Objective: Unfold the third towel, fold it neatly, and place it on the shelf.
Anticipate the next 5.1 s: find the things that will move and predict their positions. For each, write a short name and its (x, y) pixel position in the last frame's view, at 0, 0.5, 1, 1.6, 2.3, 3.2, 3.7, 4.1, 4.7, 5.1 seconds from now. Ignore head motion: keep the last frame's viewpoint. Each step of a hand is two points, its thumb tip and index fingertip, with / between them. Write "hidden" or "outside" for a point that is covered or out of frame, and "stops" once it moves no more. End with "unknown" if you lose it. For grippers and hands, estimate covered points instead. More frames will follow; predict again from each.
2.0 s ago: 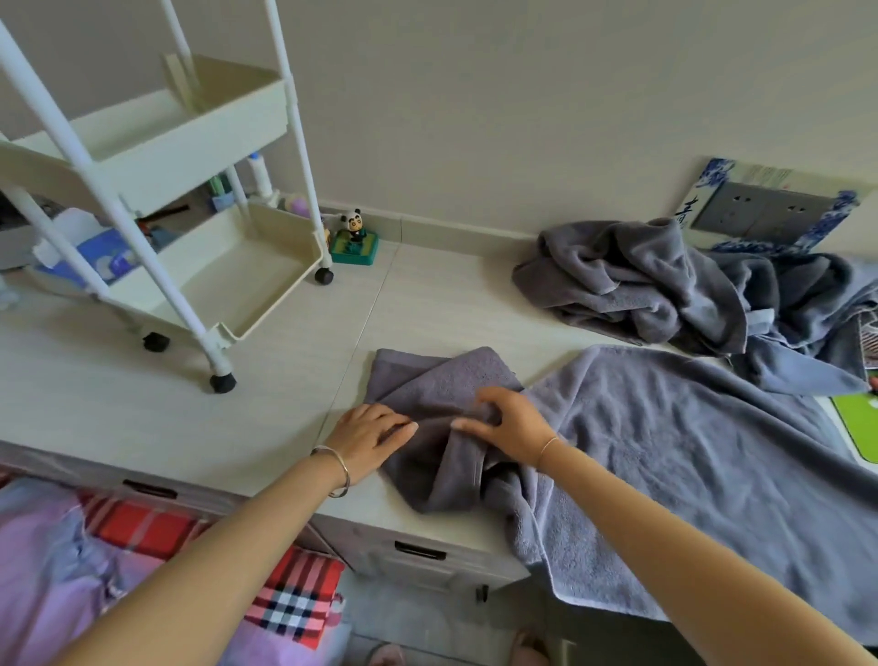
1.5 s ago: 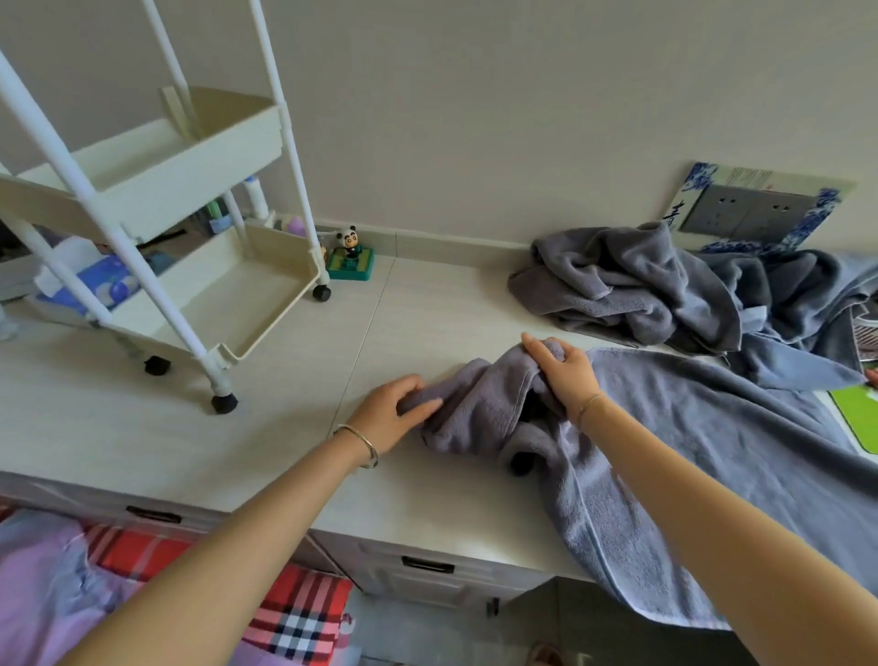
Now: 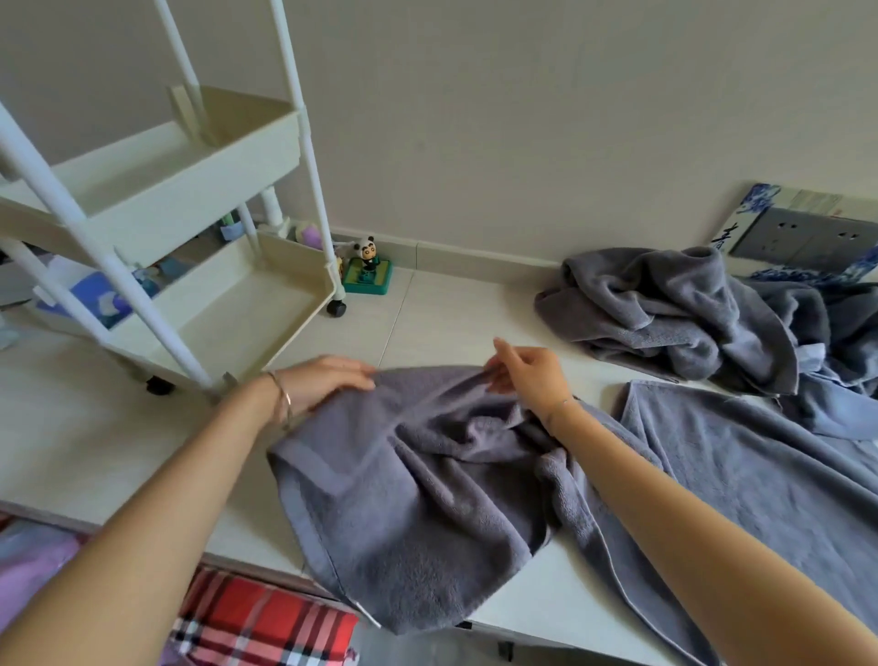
gray towel with white label: (562, 481) (567, 472) (580, 493) (682, 519) (840, 481) (842, 471) (830, 474) (777, 463) (764, 506) (685, 489)
left hand: (376, 386)/(391, 382) (496, 383)/(491, 353) (704, 435)/(682, 405) (800, 426)/(733, 410) outside outside outside (864, 517)/(821, 477) (788, 455)/(748, 421) (661, 449)/(630, 418)
right hand: (494, 340)/(484, 369) (551, 357)/(547, 351) (791, 443)/(800, 440) (877, 462)/outside outside outside outside outside outside/(868, 432) (725, 463)/(713, 432)

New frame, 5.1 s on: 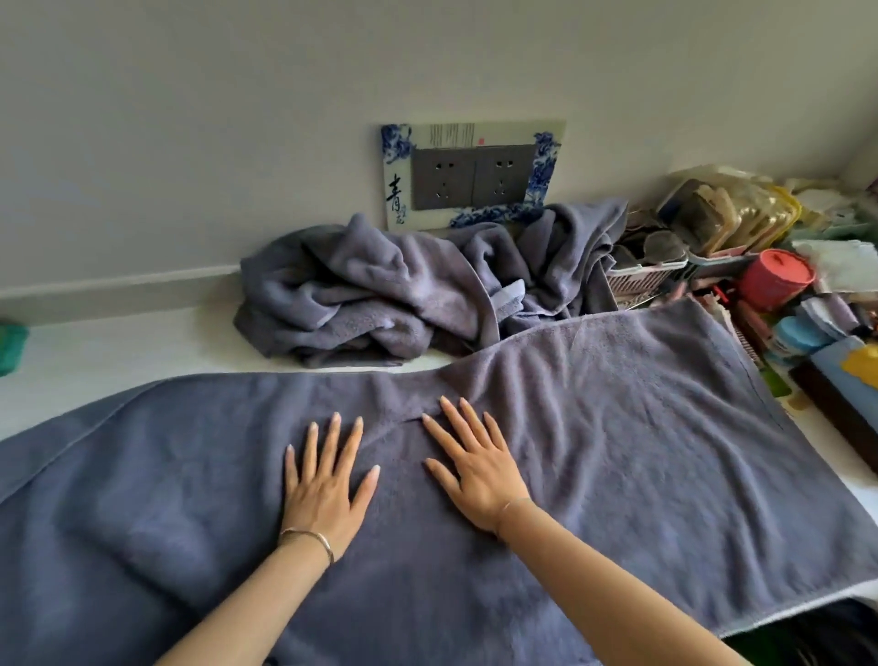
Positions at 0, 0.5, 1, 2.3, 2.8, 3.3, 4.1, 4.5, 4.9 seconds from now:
gray towel with white label: (405, 494) (304, 550) (255, 581) (180, 557) (192, 571) (323, 552) (457, 509) (454, 481) (466, 476)
left hand: (369, 460)/(350, 429) (167, 512)/(145, 461) (32, 648)/(42, 600) outside (56, 521)/(76, 462) (268, 471)/(259, 428) (528, 450)/(492, 395) (592, 451)/(562, 403) (590, 451)/(557, 409)
right hand: (430, 454)/(430, 415) (248, 519)/(261, 455) (163, 610)/(180, 541) (78, 500)/(119, 446) (132, 502)/(165, 446) (417, 448)/(426, 405) (638, 418)/(651, 385) (718, 397)/(763, 384) (732, 385)/(776, 383)

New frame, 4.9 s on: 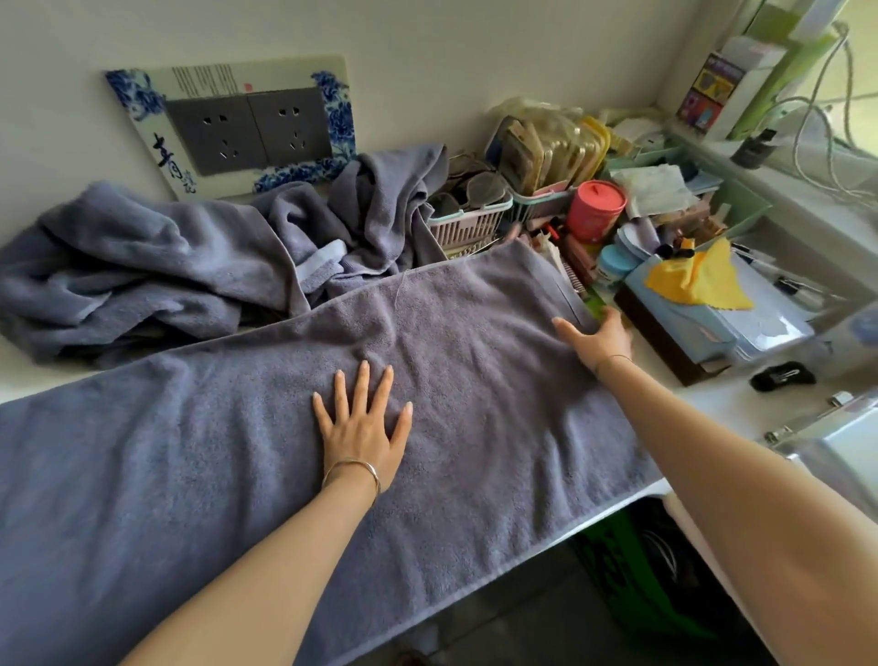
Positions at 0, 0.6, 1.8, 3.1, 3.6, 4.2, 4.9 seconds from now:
gray towel with white label: (309, 453) (234, 483) outside outside outside outside outside
left hand: (407, 406)/(386, 369) (346, 398)/(334, 370) outside outside outside outside outside
right hand: (554, 318)/(599, 311) (440, 296)/(423, 272) outside outside outside outside outside

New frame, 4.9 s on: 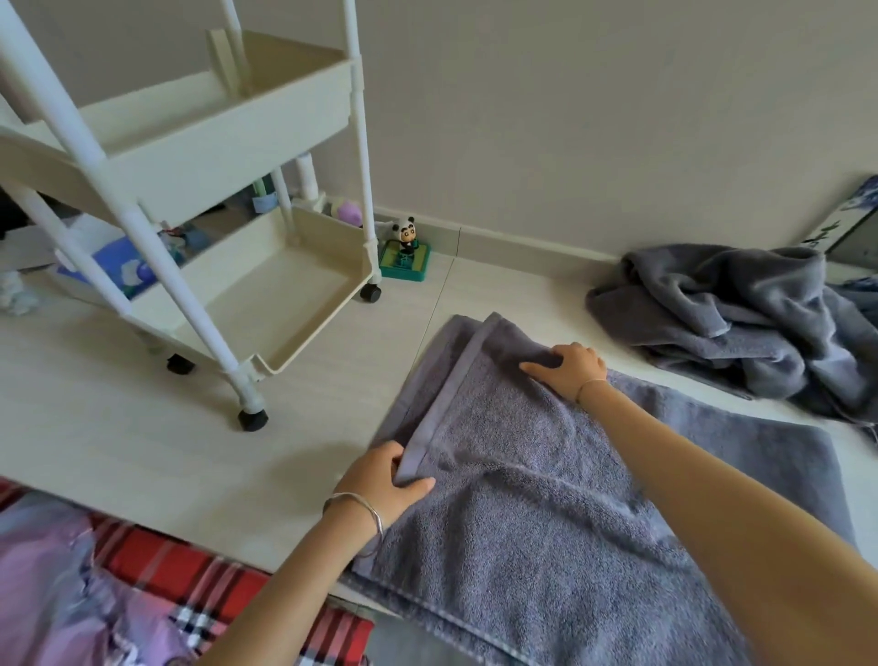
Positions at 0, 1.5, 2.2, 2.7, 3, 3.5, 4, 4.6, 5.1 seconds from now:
gray towel with white label: (576, 494) (560, 486) (582, 515) (580, 523) (580, 520) (571, 509) (561, 514) (569, 506) (572, 499)
left hand: (434, 478)/(410, 474) (372, 481)/(355, 492) (456, 535)/(450, 467) (462, 521)/(454, 470) (475, 513)/(452, 474) (515, 475)/(486, 457) (628, 414)/(616, 391) (608, 395)/(599, 381) (638, 384)/(606, 362)
right hand: (522, 362)/(545, 369) (504, 350)/(516, 335) (498, 643)/(506, 564) (530, 656)/(530, 650) outside (602, 551)/(586, 499) (771, 427)/(772, 413) (775, 423)/(803, 434) (774, 428)/(803, 443)

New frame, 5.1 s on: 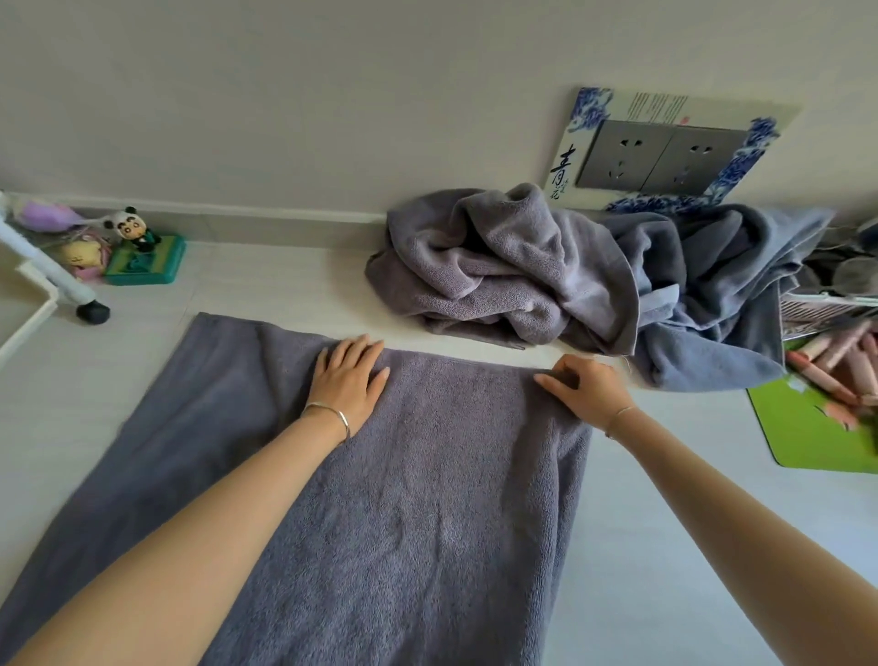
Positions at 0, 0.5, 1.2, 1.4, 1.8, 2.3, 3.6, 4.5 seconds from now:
gray towel with white label: (350, 494) (330, 496) (271, 537) (267, 550) (261, 559) (273, 567) (345, 508) (345, 508)
left hand: (388, 366)/(378, 340) (466, 417)/(461, 382) (485, 624)/(500, 543) outside/(486, 620) outside/(440, 567) (406, 644)/(430, 536) (399, 434)/(388, 380) (212, 406)/(190, 372)
right hand: (538, 377)/(561, 388) (572, 400)/(584, 397) outside/(450, 660) outside outside outside (478, 406)/(490, 364) (342, 424)/(361, 376)

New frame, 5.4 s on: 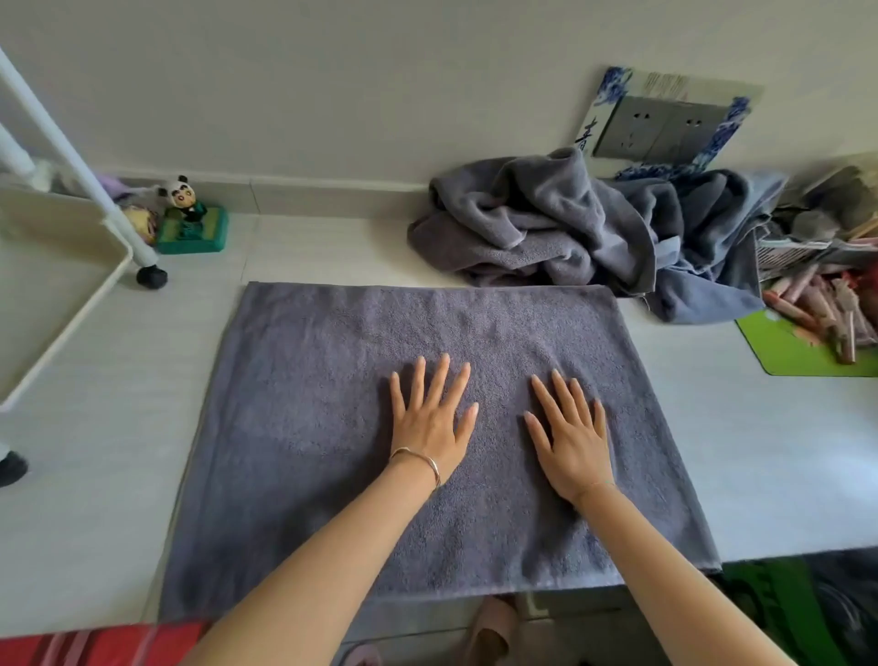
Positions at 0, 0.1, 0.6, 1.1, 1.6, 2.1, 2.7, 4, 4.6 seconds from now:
gray towel with white label: (432, 426) (432, 426) (435, 432) (441, 456) (350, 449) (360, 452) (392, 453) (405, 421) (400, 427)
left hand: (473, 404)/(463, 358) (480, 410)/(469, 364) (480, 411)/(468, 366) (357, 406)/(346, 367) (263, 427)/(290, 453) (343, 401)/(311, 401) (377, 410)/(369, 366) (272, 340)/(244, 333) (272, 430)/(267, 444)
right hand: (529, 415)/(534, 375) (566, 422)/(572, 383) (638, 400)/(652, 394) (564, 354)/(544, 330) (352, 375)/(347, 359) (428, 429)/(436, 392) (484, 449)/(480, 407) (518, 326)/(525, 332) (519, 426)/(542, 450)

